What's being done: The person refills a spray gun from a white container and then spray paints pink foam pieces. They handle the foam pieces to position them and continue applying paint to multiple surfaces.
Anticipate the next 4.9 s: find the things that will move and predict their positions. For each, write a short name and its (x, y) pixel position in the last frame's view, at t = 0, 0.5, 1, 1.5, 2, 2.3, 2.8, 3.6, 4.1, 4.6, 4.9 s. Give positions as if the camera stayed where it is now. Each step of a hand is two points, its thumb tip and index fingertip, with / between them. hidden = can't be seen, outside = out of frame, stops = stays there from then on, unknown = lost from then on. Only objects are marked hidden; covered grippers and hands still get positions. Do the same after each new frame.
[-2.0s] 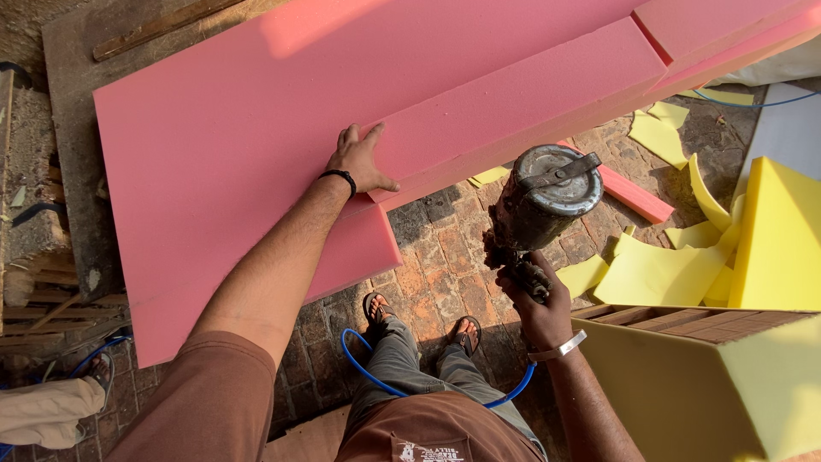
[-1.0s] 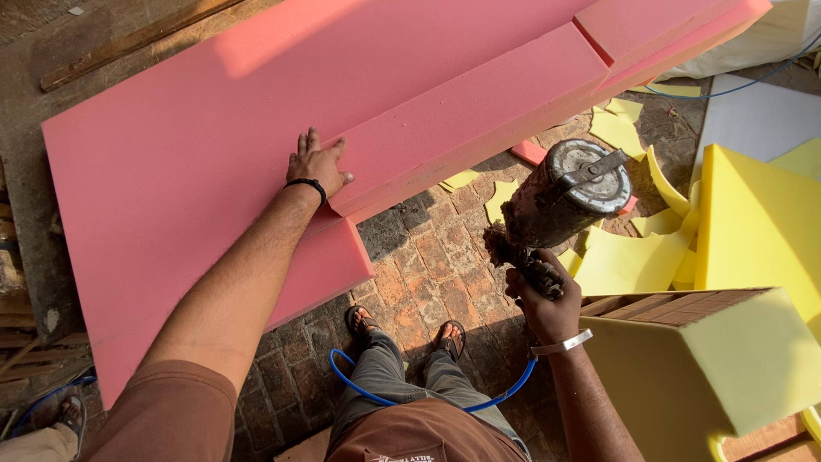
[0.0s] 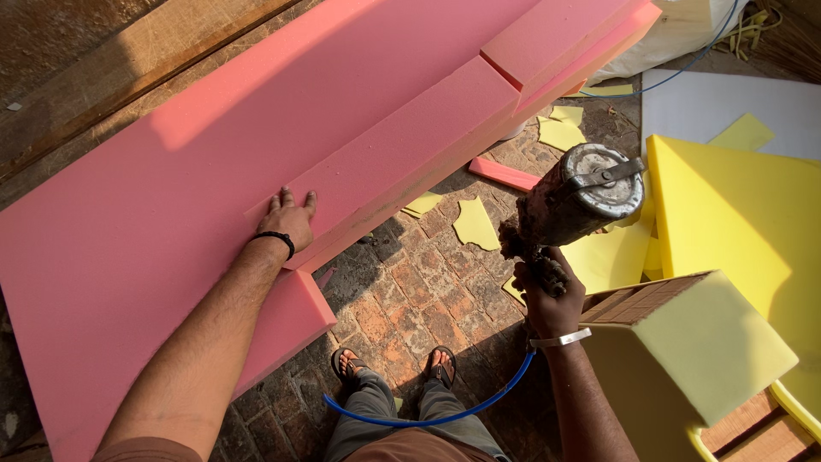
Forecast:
metal spray gun with cup: (577, 203) (600, 196) (636, 187) (625, 189) (566, 209) (522, 219) (451, 233) (480, 235) (516, 233) (545, 221) (587, 204)
left hand: (295, 225)/(311, 190) (287, 226)/(305, 193) (285, 229)/(306, 193) (283, 230)/(307, 193) (281, 228)/(310, 186) (286, 221)/(310, 180) (301, 217)/(297, 194) (302, 225)/(299, 202) (300, 225)/(297, 202) (298, 226)/(295, 202) (293, 226)/(290, 201)
right hand: (521, 268)/(536, 245) (537, 255)/(558, 233) (558, 242)/(582, 223) (557, 243)/(586, 222) (515, 270)/(540, 248) (484, 286)/(506, 261) (429, 306)/(445, 277) (447, 308)/(461, 283) (476, 303)/(485, 282) (500, 292)/(508, 270) (528, 271)/(550, 244)

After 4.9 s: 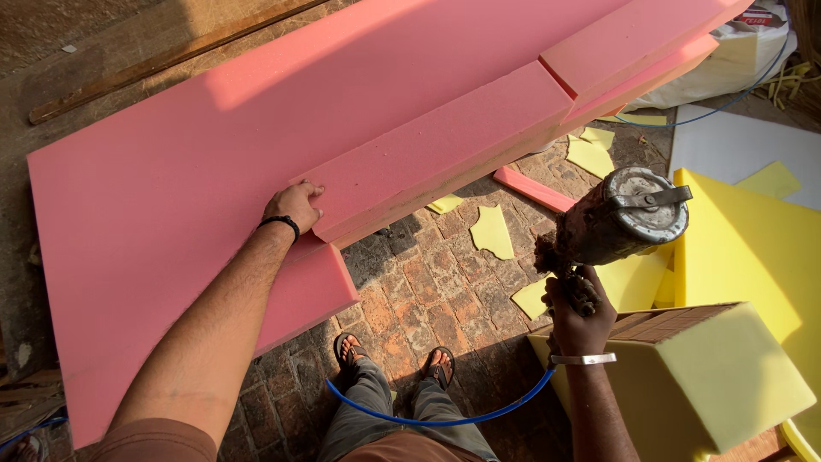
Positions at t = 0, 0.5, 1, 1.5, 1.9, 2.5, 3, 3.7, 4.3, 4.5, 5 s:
metal spray gun with cup: (618, 222) (683, 196) (703, 174) (644, 179) (583, 191) (501, 213) (447, 230) (454, 235) (525, 237) (537, 230) (616, 207)
right hand: (552, 282)/(576, 258) (593, 252)/(616, 232) (607, 231)/(633, 210) (563, 245)/(588, 222) (521, 263)/(537, 240) (459, 287)/(467, 270) (419, 305)/(425, 288) (428, 307)/(441, 283) (479, 302)/(488, 285) (493, 299)/(501, 281) (545, 267)/(567, 242)

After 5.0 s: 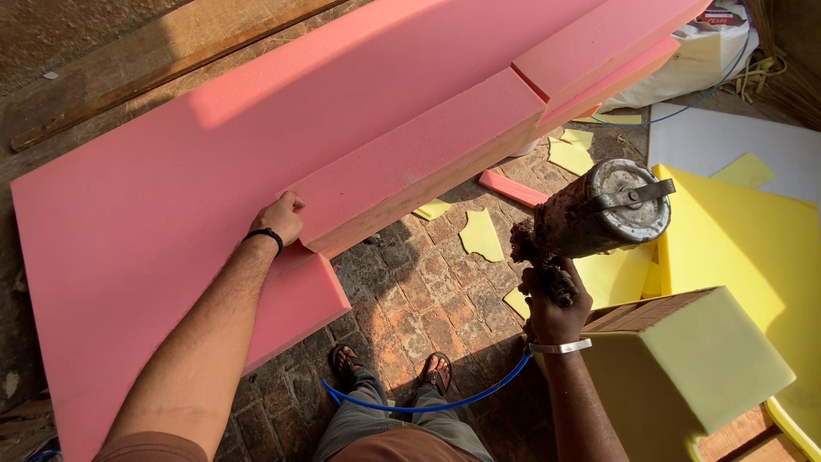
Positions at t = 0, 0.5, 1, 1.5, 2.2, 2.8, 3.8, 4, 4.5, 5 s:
metal spray gun with cup: (598, 214) (664, 188) (626, 205) (509, 235) (495, 238) (443, 230) (398, 270) (399, 266) (405, 256) (418, 229)
left hand: (288, 220)/(301, 203) (281, 227)/(296, 209) (282, 228)/(295, 207) (293, 220)/(306, 200) (296, 217)/(312, 202) (299, 223)/(318, 203) (250, 331)/(254, 310) (268, 352)/(273, 332) (288, 360)/(291, 343) (293, 364)/(294, 349)
right hand: (529, 274)/(550, 249) (579, 242)/(608, 222) (561, 262)/(590, 241) (480, 306)/(494, 281) (470, 309)/(473, 295) (431, 298)/(434, 283) (425, 326)/(421, 299) (425, 323)/(422, 295) (430, 319)/(427, 289) (431, 300)/(424, 281)

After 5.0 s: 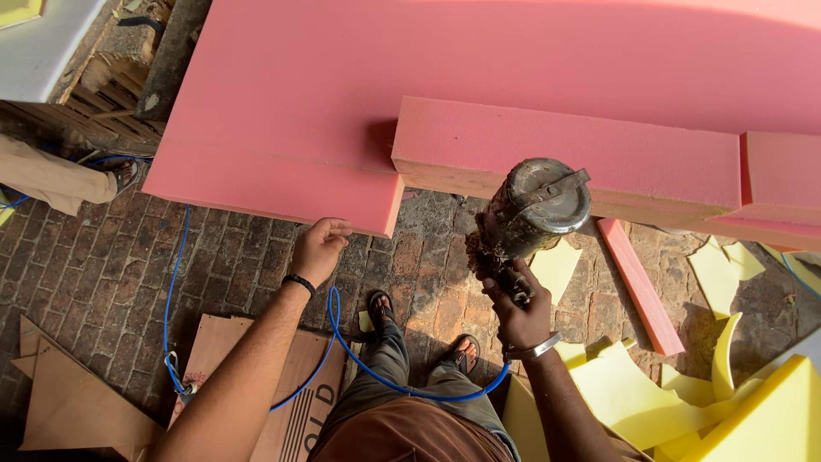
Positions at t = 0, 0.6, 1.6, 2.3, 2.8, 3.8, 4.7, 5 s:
metal spray gun with cup: (531, 214) (494, 168) (448, 218) (417, 212) (418, 215) (410, 248) (259, 74) (229, 100)
left hand: (339, 237)/(348, 227) (346, 198)/(353, 192) (357, 143)/(367, 120) (371, 161)/(384, 132) (370, 164)/(383, 134) (374, 164)/(388, 135) (237, 172)/(252, 139) (199, 145)/(205, 137)
right hand: (489, 284)/(496, 263) (432, 233)/(446, 213) (372, 221)/(392, 224) (351, 204)/(371, 211) (355, 214)/(374, 218) (348, 238)/(370, 245) (224, 112)/(245, 99) (171, 128)/(188, 112)

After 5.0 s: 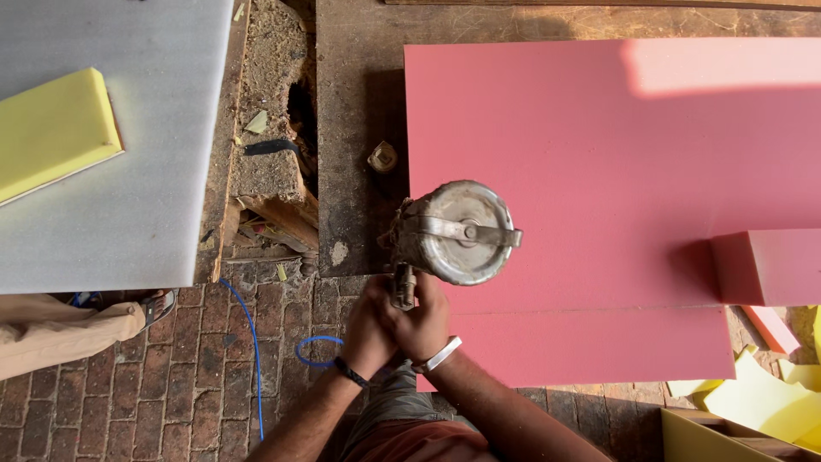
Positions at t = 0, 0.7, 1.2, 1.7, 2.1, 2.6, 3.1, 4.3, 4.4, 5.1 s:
metal spray gun with cup: (449, 237) (414, 185) (415, 177) (437, 193) (435, 192) (434, 193) (418, 191) stops
long pink foam strip: (774, 266) (774, 266) (774, 266) (774, 266) (774, 266) (774, 266) (774, 266) (774, 266) (772, 259) (804, 263)
left hand: (404, 299)/(401, 284) (402, 253)/(394, 248) (396, 256)/(392, 244) (398, 274)/(396, 254) (404, 262)/(387, 239) (404, 262)/(383, 239) (373, 276)/(350, 252) (680, 258)/(645, 246) (677, 252)/(632, 248) (657, 231)/(581, 219)
right hand: (380, 293)/(401, 266) (380, 250)/(406, 216) (397, 252)/(413, 216) (428, 271)/(430, 248) (432, 274)/(428, 256) (432, 277)/(427, 258) (472, 311)/(467, 294) (784, 346)/(770, 334) (795, 341)/(779, 330) outside

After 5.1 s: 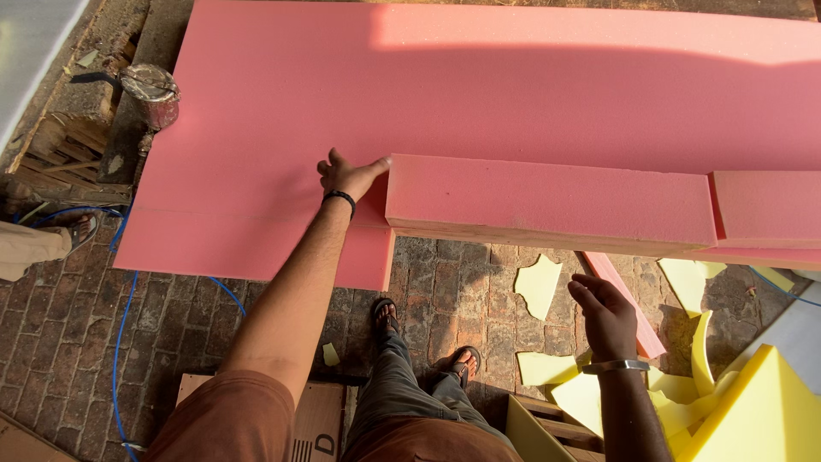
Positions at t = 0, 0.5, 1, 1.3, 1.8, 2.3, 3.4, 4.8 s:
long pink foam strip: (549, 201) (549, 219) (565, 227) (564, 207) (611, 320) (584, 330) (554, 307) (553, 302)
left hand: (388, 161)/(337, 155) (475, 249)/(450, 197) (454, 292)/(452, 279) (498, 330)/(490, 287) (481, 296)/(484, 305) (444, 317)/(457, 307) (447, 312)/(454, 305) (444, 310)/(449, 305)
right hand: (574, 287)/(577, 279) (523, 196)/(533, 173) (550, 230)/(549, 195) (593, 245)/(617, 173) (599, 343)/(615, 328) (597, 364)/(577, 345) (562, 320)/(553, 320) (560, 315)/(549, 316)

